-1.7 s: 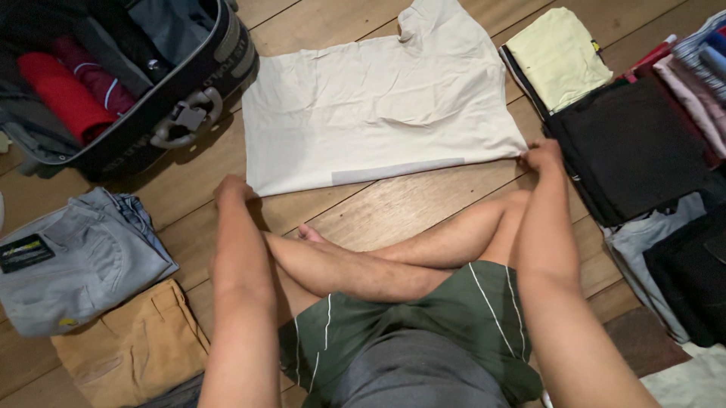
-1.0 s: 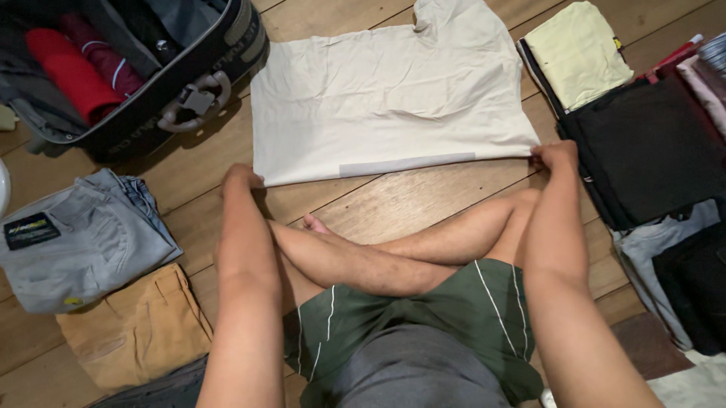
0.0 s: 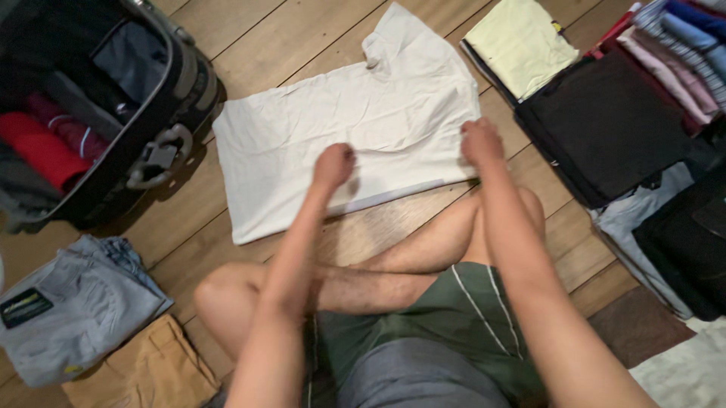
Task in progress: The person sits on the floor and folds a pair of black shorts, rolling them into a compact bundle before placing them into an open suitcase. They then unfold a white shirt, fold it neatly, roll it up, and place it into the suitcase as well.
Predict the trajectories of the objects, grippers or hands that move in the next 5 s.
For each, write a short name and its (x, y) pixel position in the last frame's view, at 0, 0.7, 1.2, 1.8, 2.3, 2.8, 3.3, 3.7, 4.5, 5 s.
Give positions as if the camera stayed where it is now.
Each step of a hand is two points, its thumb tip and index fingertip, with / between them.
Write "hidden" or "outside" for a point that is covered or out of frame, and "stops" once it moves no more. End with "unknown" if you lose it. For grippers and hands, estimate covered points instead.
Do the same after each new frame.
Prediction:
left hand: (351, 159)/(350, 156) (438, 152)/(444, 147) (421, 122)/(419, 115) (409, 120)/(399, 118) (400, 133)/(394, 116) (395, 140)/(399, 134) (406, 167)/(405, 169) (404, 168)/(398, 157) (279, 199)/(254, 201) (272, 209)/(242, 210)
right hand: (469, 141)/(465, 131) (453, 147)/(459, 134) (460, 142)/(458, 135) (457, 145)/(464, 129) (451, 110)/(449, 99) (450, 106)/(449, 108) (468, 154)/(467, 158) (474, 163)/(471, 161) (442, 183)/(442, 160) (456, 169)/(461, 150)

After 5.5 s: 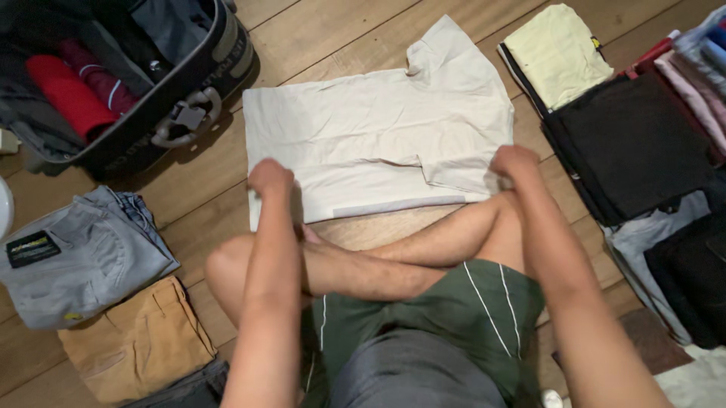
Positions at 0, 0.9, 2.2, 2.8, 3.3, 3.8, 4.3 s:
white t-shirt: (382, 142) (381, 140) (384, 161) (385, 172) (383, 178) (385, 179) (372, 176)
left hand: (283, 173)/(273, 174) (278, 101)/(274, 94) (268, 177)/(264, 178) (298, 187)/(291, 184) (442, 198)/(443, 193) (434, 188)/(439, 179) (421, 160)/(413, 145)
right hand: (498, 165)/(501, 161) (453, 42)/(456, 37) (515, 169)/(511, 157) (507, 183)/(501, 177) (502, 184)/(500, 182) (501, 172)/(504, 160) (484, 131)/(498, 112)

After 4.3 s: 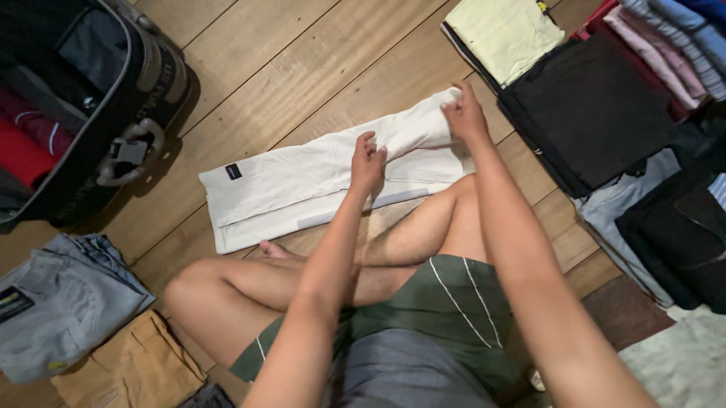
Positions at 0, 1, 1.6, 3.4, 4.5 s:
white t-shirt: (338, 173) (345, 179) (343, 179) (315, 67) (327, 79)
left hand: (384, 151)/(374, 136) (405, 173)/(398, 146) (395, 164)/(394, 164) (309, 182)/(301, 154) (325, 200)/(326, 192)
right hand: (444, 111)/(455, 89) (412, 164)/(413, 132) (447, 148)/(447, 141) outside (360, 198)/(350, 183)

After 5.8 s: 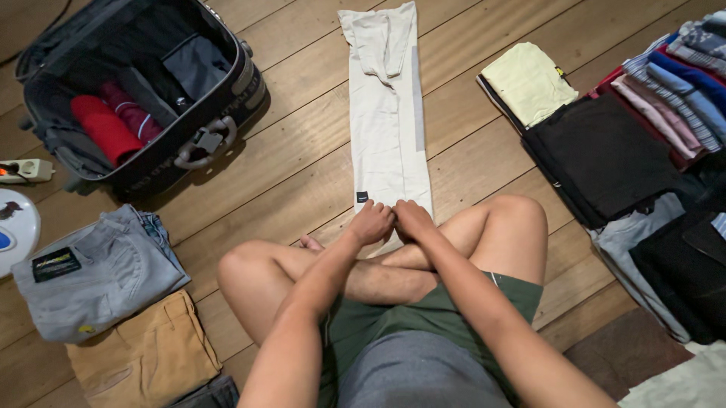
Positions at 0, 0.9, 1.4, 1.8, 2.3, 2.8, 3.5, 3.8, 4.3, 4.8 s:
left hand: (389, 226)/(386, 219) (387, 211)/(388, 208) (387, 212)/(384, 211) (384, 208)/(382, 208) (379, 210)/(373, 207) (369, 205)/(371, 201) (386, 203)/(389, 199) (386, 201)/(385, 201) (383, 204)/(385, 200) (379, 201)/(379, 199)
right hand: (398, 218)/(397, 215) (400, 203)/(398, 205) (400, 205)/(398, 206) (403, 205)/(401, 207) (407, 199)/(401, 203) (406, 199)/(401, 201) (417, 201)/(416, 197) (413, 196)/(407, 191) (402, 200)/(402, 199) (404, 197)/(401, 195)

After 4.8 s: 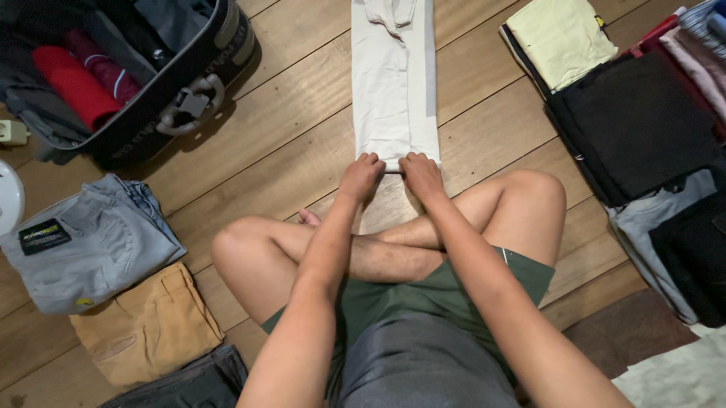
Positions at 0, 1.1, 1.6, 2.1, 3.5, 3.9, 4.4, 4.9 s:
left hand: (380, 173)/(380, 171) (370, 160)/(365, 159) (370, 161)/(370, 158) (374, 163)/(374, 162) (384, 160)/(383, 155) (383, 154)/(384, 152) (379, 141)/(380, 141) (384, 149)/(384, 143)
right hand: (406, 169)/(403, 168) (408, 167)/(403, 166) (404, 157)/(405, 158) (400, 166)/(401, 158) (403, 162)/(403, 153) (406, 155)/(406, 148) (405, 143)/(420, 135) (402, 150)/(405, 142)

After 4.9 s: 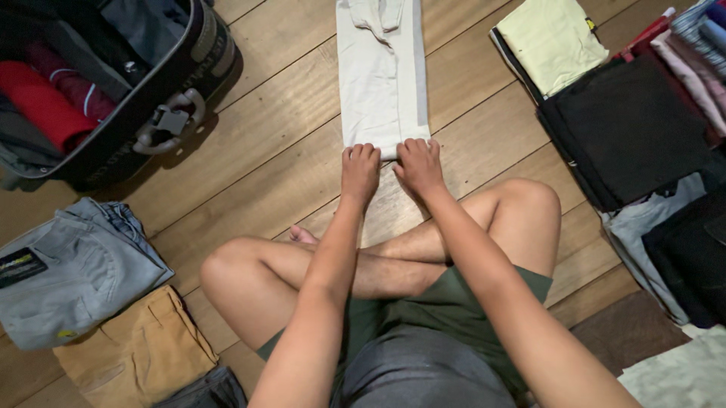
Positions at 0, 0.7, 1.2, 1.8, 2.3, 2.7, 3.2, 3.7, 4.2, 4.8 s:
left hand: (379, 162)/(379, 155) (380, 175)/(383, 166) (372, 160)/(363, 159) (379, 168)/(375, 160) (372, 148)/(372, 148) (376, 155)/(381, 144) (379, 160)/(380, 152) (374, 175)/(377, 170) stops
right hand: (398, 162)/(401, 154) (411, 170)/(412, 164) (417, 154)/(424, 153) (417, 152)/(417, 146) (410, 146)/(408, 144) (410, 151)/(397, 135) (403, 161)/(401, 143) (411, 167)/(405, 167) (399, 178)/(397, 172) (401, 171)/(394, 165)

